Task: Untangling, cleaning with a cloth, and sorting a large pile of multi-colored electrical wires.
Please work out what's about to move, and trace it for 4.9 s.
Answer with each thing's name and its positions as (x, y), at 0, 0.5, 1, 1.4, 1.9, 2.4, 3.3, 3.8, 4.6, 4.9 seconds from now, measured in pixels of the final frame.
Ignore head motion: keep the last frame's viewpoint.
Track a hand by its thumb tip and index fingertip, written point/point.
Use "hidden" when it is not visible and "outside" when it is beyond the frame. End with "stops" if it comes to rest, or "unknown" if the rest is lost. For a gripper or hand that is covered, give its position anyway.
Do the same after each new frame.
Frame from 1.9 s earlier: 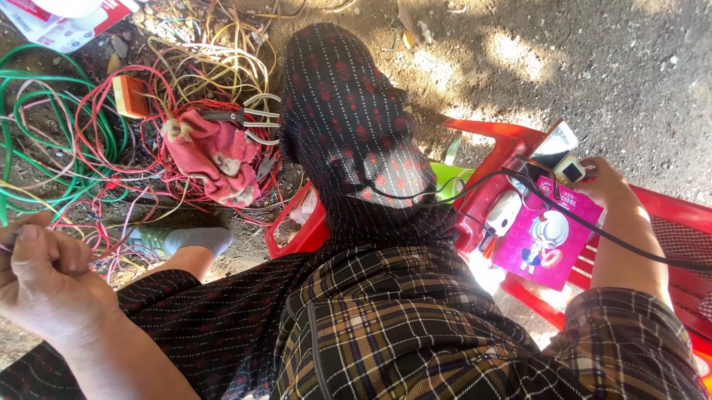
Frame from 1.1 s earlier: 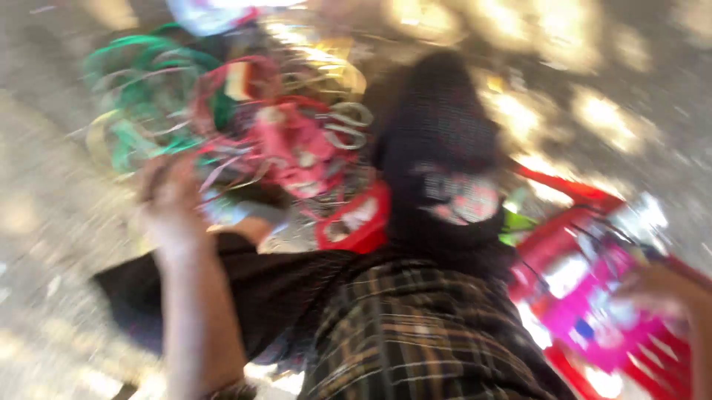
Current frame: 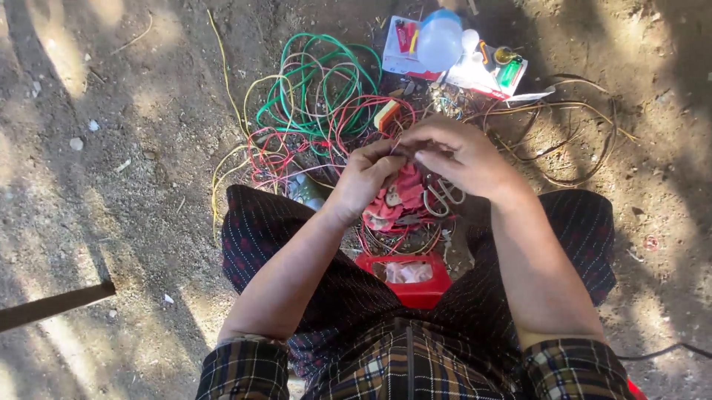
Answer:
large scissors with grey handles: (437, 191) (437, 191) (437, 191) (431, 188) (431, 181) (431, 185) (427, 187) (429, 186) (423, 183) (424, 183)
long pink and red spliced wire: (395, 147) (414, 128) (413, 130) (378, 131) (394, 134) (406, 135) (383, 132) (398, 135) stops
left hand: (402, 159)/(412, 155) (421, 140)/(424, 135) (410, 133)/(416, 131) (379, 138)/(390, 131) (401, 144)/(403, 138) (408, 143)/(418, 139) (382, 139)/(391, 131) (400, 145)/(402, 138) (406, 146)/(400, 149) (405, 146)/(401, 149)
right hand: (421, 147)/(401, 138) (432, 140)/(433, 140) (459, 115)/(459, 117) (431, 196)/(436, 189) (443, 186)/(442, 168) (434, 194)/(443, 183) (401, 207)/(430, 171) (415, 196)/(439, 164) stops

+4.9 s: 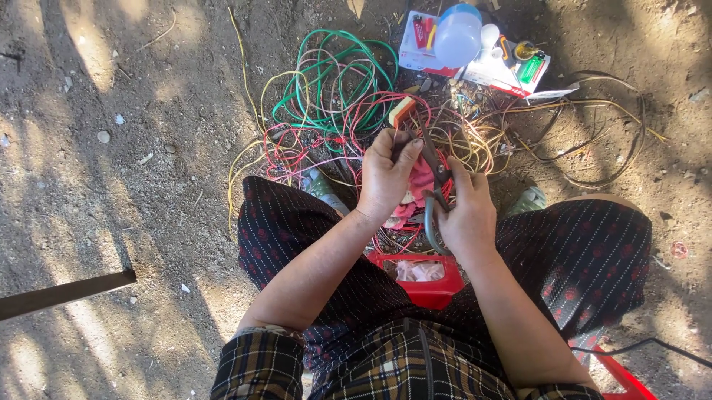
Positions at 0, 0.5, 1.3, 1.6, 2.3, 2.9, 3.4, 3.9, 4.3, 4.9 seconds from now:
large scissors with grey handles: (437, 181) (443, 181) (436, 185) (436, 187) (436, 192) (478, 168) (491, 160) (487, 170) (476, 173) (479, 171)
long pink and red spliced wire: (406, 134) (401, 137) (395, 144) (396, 143) (398, 141) (414, 153) (441, 184) stops
left hand: (418, 142)/(414, 146) (405, 140)/(411, 135) (401, 146)/(409, 146) (398, 145)/(406, 145) (399, 144)/(409, 141) (416, 155)/(425, 151) (438, 183)/(445, 183) (437, 182)/(440, 180) (434, 178)/(435, 175) (440, 185)/(442, 180)
right hand: (424, 193)/(452, 162) (433, 191)/(460, 155) (434, 194)/(442, 162) (427, 202)/(434, 170) (428, 209)/(432, 176) (477, 192)/(457, 153) (456, 192)/(474, 148) (455, 191)/(471, 157) (442, 190)/(462, 159) (437, 190)/(459, 159)

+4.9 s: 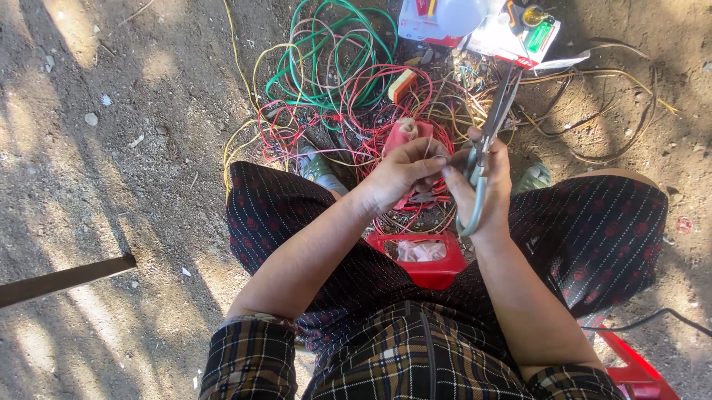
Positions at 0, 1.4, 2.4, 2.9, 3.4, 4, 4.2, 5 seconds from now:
large scissors with grey handles: (486, 147) (439, 178) (448, 175) (464, 177) (465, 166) (459, 185) stops
pink patterned cloth: (409, 140) (409, 140) (409, 140) (409, 140) (409, 140) (386, 116) (361, 80) hidden
long pink and red spliced wire: (441, 159) (395, 132) (396, 134) (396, 134) (373, 125) (357, 103) (360, 107) (383, 131)
left hand: (443, 163)/(446, 157) (412, 148)/(397, 128) (414, 147)/(403, 132) (405, 142)/(401, 135) (384, 125)/(376, 124) (360, 117)/(366, 91) (366, 120)/(362, 98) (404, 127)/(392, 123)
right hand: (441, 169)/(465, 134) (428, 200)/(432, 160) (434, 179)/(438, 155) (458, 176)/(477, 162) (458, 180)/(467, 167) (387, 163)/(392, 151) (404, 136)/(406, 132) (391, 135)/(396, 126)

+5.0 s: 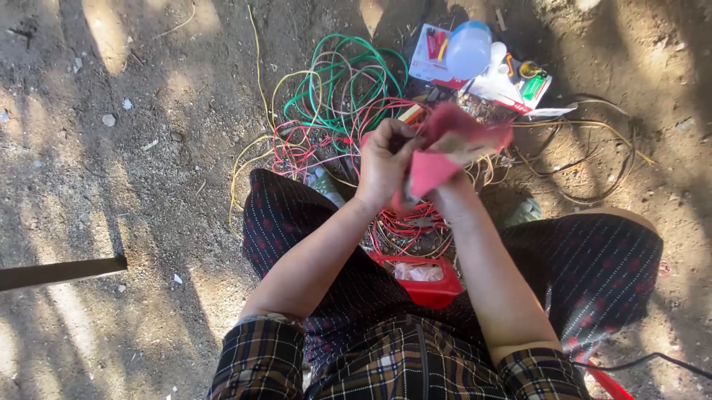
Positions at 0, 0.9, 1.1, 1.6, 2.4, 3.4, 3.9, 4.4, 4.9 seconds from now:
pink patterned cloth: (447, 150) (531, 145) (452, 150) (535, 131) (548, 129) (534, 125) (567, 126) (414, 130) (510, 126)
long pink and red spliced wire: (409, 140) (433, 130) (423, 155) (449, 152) (435, 151) (435, 152) (400, 105) (435, 137) (435, 152)
left hand: (427, 139)/(416, 135) (418, 143)/(419, 136) (431, 161)/(434, 152) (428, 161)/(433, 159) (401, 157)/(396, 164) (403, 158)/(406, 166) (353, 117)/(351, 129) (421, 146)/(420, 147) (404, 153)/(404, 165)
right hand: (418, 142)/(422, 136) (560, 143)/(539, 107) (474, 136)/(473, 124) (564, 120)/(532, 108) (570, 121)/(562, 113) (556, 115)/(541, 117) (618, 127)/(600, 105) (522, 121)/(496, 103) (557, 105)/(537, 104)

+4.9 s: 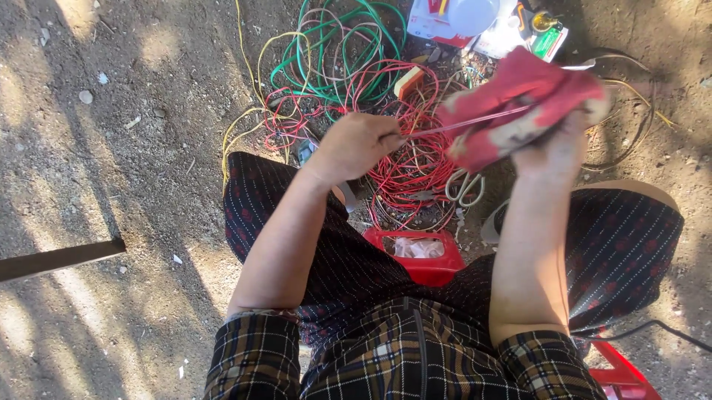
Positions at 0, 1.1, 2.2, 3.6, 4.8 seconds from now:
pink patterned cloth: (523, 106) (406, 171) hidden (661, 78) (512, 125)
long pink and red spliced wire: (434, 130) (362, 88) (146, 62) (235, 51) (425, 100)
left hand: (398, 133)/(399, 145) (388, 93)/(410, 119) (116, 38)/(154, 33) (167, 2)/(186, 11) (454, 128)/(450, 135)
right hand: (579, 70)/(555, 69) (411, 158)/(402, 157) unknown

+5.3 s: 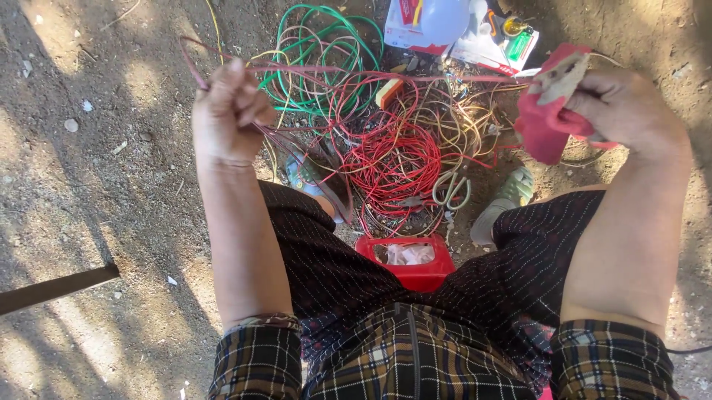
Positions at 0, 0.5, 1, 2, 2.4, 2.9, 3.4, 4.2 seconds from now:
pink patterned cloth: (553, 102) (519, 132) (451, 166) (443, 172) (489, 135) (569, 110) (442, 148) (504, 126)
long pink and red spliced wire: (247, 100) (246, 105) (398, 127) (351, 111) (252, 95) (178, 113) (356, 112) (298, 94)
left hand: (238, 61)/(233, 85) (223, 57)/(230, 59) (429, 154)/(432, 151) (383, 129)/(374, 130) (274, 81)/(264, 84) (134, 65)/(152, 76) (396, 123)/(405, 122) (312, 102)/(323, 95)
right hand: (559, 97)/(550, 81) (528, 119)/(518, 124) (460, 150)/(449, 156) (457, 158)/(438, 157) (502, 137)/(489, 130) (573, 109)/(574, 93) (462, 152)/(450, 147) (514, 118)/(521, 120)

